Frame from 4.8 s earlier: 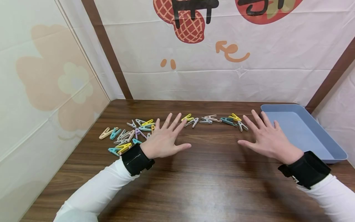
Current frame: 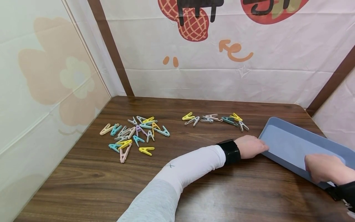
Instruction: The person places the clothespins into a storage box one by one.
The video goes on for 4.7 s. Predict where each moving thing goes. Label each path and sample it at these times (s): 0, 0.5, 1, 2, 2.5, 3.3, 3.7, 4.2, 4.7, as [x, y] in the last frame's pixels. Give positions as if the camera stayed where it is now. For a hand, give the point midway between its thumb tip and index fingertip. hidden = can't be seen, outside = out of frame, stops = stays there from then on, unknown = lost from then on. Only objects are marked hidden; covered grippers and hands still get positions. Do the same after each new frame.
blue plastic tray: [305, 150] [294, 151] [281, 152] [270, 156] [259, 155] [236, 152] [227, 150] [219, 149] [218, 149]
left hand: [255, 150] [247, 160] [239, 164] [225, 170] [214, 170] [195, 170] [187, 169] [180, 169] [181, 170]

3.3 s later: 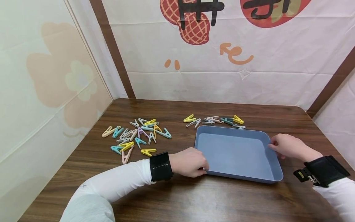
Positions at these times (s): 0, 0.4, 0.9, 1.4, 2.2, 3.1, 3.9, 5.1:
blue plastic tray: [237, 154] [228, 151] [221, 151] [220, 151] stops
left hand: [196, 172] [189, 171] [182, 171] [183, 171] [177, 133] [172, 137] stops
right hand: [262, 150] [253, 146] [245, 144] [244, 145] [244, 144] [243, 145] [235, 127] [237, 130]

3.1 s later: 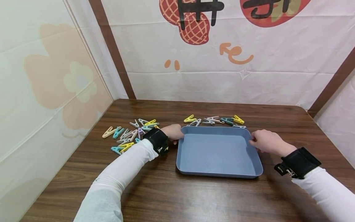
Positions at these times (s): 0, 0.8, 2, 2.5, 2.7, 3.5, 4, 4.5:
light gray clothespin: [240, 126] [240, 126] [244, 128] [243, 127] [247, 127] [237, 130] [232, 139] [235, 139]
right hand: [244, 145] [236, 127] [238, 130] [235, 129] [237, 127] [222, 133] [223, 143] [225, 141]

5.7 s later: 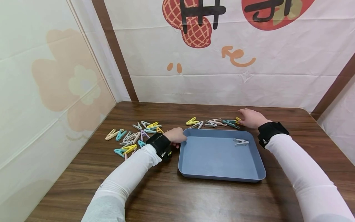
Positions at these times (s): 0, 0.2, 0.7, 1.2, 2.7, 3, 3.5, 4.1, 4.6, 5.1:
yellow clothespin: [239, 120] [239, 119] [238, 119] [238, 119] [247, 117] [245, 121] [238, 145] [240, 149] [239, 148] [243, 149]
right hand: [230, 117] [230, 118] [229, 121] [229, 121] [237, 119] [235, 124] [229, 146] [233, 151] [231, 149] [224, 132]

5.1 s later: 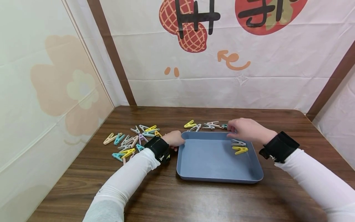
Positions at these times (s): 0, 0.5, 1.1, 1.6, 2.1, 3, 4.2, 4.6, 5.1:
dark teal clothespin: [225, 126] [225, 126] [228, 127] [232, 123] [238, 122] [241, 158] [239, 154] stops
right hand: [222, 134] [221, 124] [224, 129] [227, 126] [233, 126] [238, 158] [234, 156] [224, 139] [212, 123]

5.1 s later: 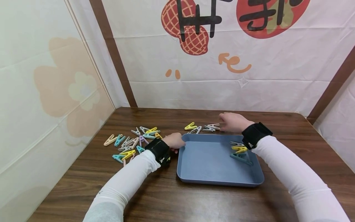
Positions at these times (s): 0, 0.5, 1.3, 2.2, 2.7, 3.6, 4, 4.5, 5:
pale pink clothespin: [215, 126] [215, 127] [218, 126] [230, 130] [237, 157] [243, 165] stops
right hand: [212, 126] [209, 126] [214, 127] [228, 134] [235, 160] [240, 168] [240, 167] [230, 153] [214, 135]

